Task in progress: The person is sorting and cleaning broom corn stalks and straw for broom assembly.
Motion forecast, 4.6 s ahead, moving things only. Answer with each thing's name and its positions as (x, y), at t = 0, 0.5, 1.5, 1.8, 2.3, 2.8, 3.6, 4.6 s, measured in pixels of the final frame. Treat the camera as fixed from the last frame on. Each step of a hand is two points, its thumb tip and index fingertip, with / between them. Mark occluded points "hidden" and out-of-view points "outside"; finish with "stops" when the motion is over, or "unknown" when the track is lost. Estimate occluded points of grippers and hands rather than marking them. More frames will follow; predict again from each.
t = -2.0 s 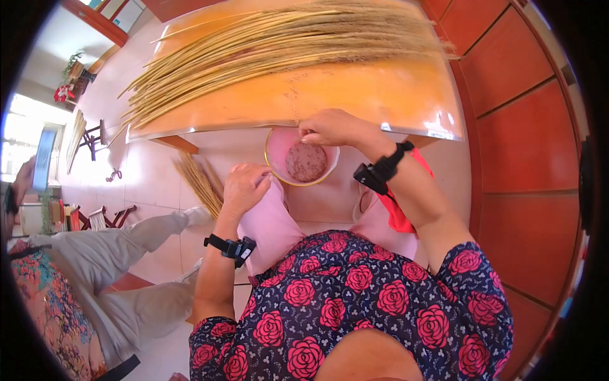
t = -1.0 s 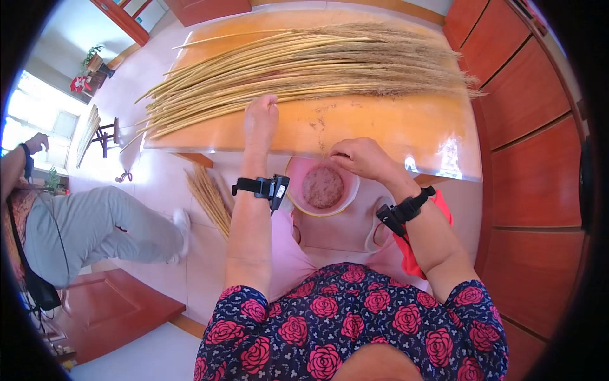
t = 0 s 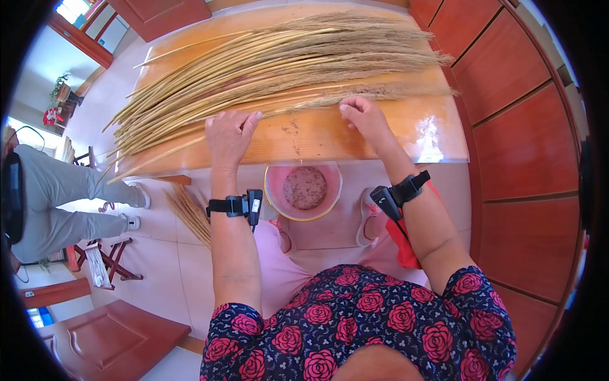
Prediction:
broom corn stalk with full bushy head: (271, 113) (252, 103) (270, 106) (260, 88) (259, 105) (265, 106) (259, 103) (254, 104)
left hand: (259, 115)/(249, 123) (238, 103)/(231, 115) (258, 113)/(249, 111) (255, 104)/(243, 98) (258, 98)/(265, 91) (256, 106)/(252, 91) (247, 103)/(247, 98) (248, 100)/(247, 98)
right hand: (342, 107)/(341, 107) (388, 84)/(391, 77) (374, 88)/(369, 83) (369, 87)/(365, 82) (347, 98)/(343, 87) (349, 99)/(348, 88) (344, 99)/(338, 100) (344, 96)/(341, 102)

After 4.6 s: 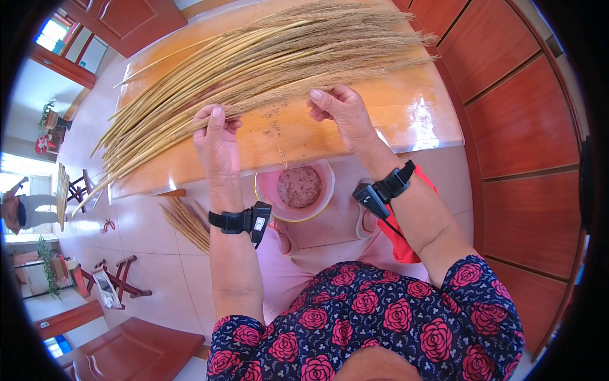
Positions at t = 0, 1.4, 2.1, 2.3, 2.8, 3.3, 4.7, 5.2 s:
broom corn stalk with full bushy head: (224, 114) (224, 120) (230, 120) (230, 120) (224, 128) (228, 135) (221, 144) (226, 132)
left hand: (217, 111)/(216, 109) (239, 111)/(240, 106) (245, 117)/(238, 105) (250, 115)/(244, 105) (246, 119)/(239, 114) (266, 123)/(258, 115) (273, 128)/(269, 120) (255, 122)/(247, 116)
right hand: (316, 92)/(315, 97) (319, 100)/(310, 106) (321, 92)/(315, 88) (320, 94)/(317, 87) (305, 117)/(309, 123) (303, 110)/(304, 99) (305, 111)/(308, 106) (313, 104)/(317, 100)

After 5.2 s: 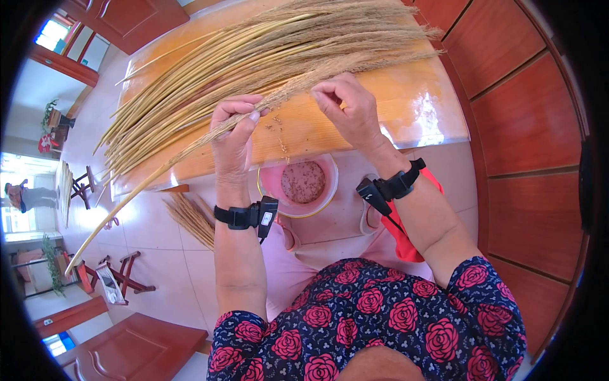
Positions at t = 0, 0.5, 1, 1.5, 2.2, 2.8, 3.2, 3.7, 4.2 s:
broom corn stalk with full bushy head: (226, 126) (227, 131) (226, 122) (240, 121) (237, 116) (160, 146) (148, 234) (185, 260) (216, 261)
left hand: (256, 115)/(249, 108) (271, 119)/(262, 109) (240, 108)/(244, 97) (279, 129)/(287, 123) (242, 121)/(234, 112) (167, 188)/(168, 181) (157, 241)/(158, 235) (194, 261)/(193, 260) (225, 265)/(223, 265)
right hand: (317, 96)/(321, 91) (309, 91)/(300, 91) (342, 71)/(335, 71) (350, 65)/(346, 63) (363, 63)/(360, 62) (319, 87)/(316, 84) (315, 95)/(313, 91) (313, 102)/(310, 99) (314, 99)/(310, 96)

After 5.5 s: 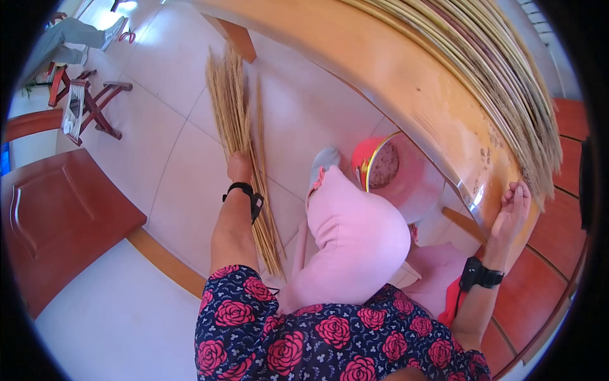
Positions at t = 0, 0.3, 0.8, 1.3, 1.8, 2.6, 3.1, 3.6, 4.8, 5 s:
small bundle of broom corn stalks: (247, 167) (247, 167) (247, 167) (245, 161) (237, 159) (230, 162) (233, 160) (235, 169) (228, 158) (231, 151)
left hand: (245, 158)/(242, 158) (235, 134)/(232, 136) (232, 152)/(202, 157) (264, 152)/(229, 142) (244, 163)/(223, 149) (233, 161)/(217, 152) (242, 156)/(213, 148) (242, 175)/(225, 169) (236, 162)/(219, 155) (238, 154)/(214, 146)

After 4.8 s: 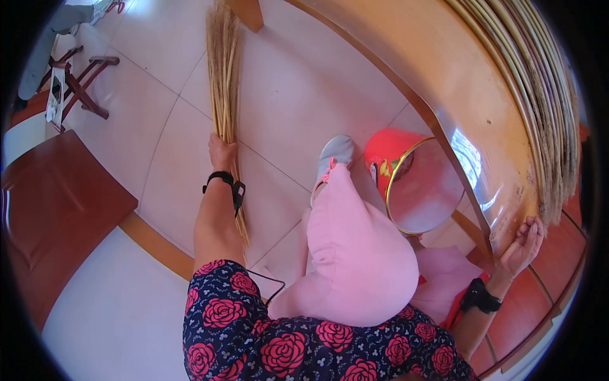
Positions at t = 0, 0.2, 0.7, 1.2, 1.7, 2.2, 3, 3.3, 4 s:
small bundle of broom corn stalks: (226, 138) (229, 131) (222, 145) (236, 183) (273, 196) (292, 126) (302, 102) (300, 103) (342, 106)
left hand: (234, 143)/(215, 134) (237, 134)/(210, 125) (222, 155)/(212, 144) (235, 194)/(227, 184) (269, 206)/(265, 194) (291, 128)/(290, 117) (309, 116)/(290, 90) (297, 127)/(279, 102) (304, 128)/(291, 103)

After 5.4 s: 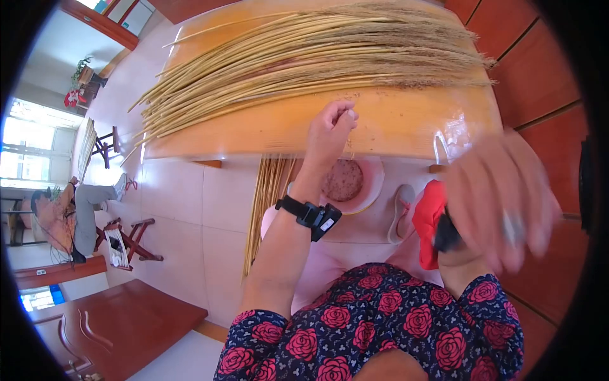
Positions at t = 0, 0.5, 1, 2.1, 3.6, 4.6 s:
thin broom corn stalk with sparse head: hidden (326, 89) (298, 94) (339, 100) (313, 105) (310, 107)
left hand: (351, 115)/(351, 106) (343, 107)/(344, 100) (344, 108)/(345, 101) (372, 108)/(370, 98) (325, 93)/(332, 94) (334, 95)/(342, 94)
right hand: (563, 204)/(552, 244) (403, 93)/(401, 80) (388, 89)/(380, 77) (399, 117)/(395, 108) (383, 105)/(383, 97) (388, 102)/(389, 98)

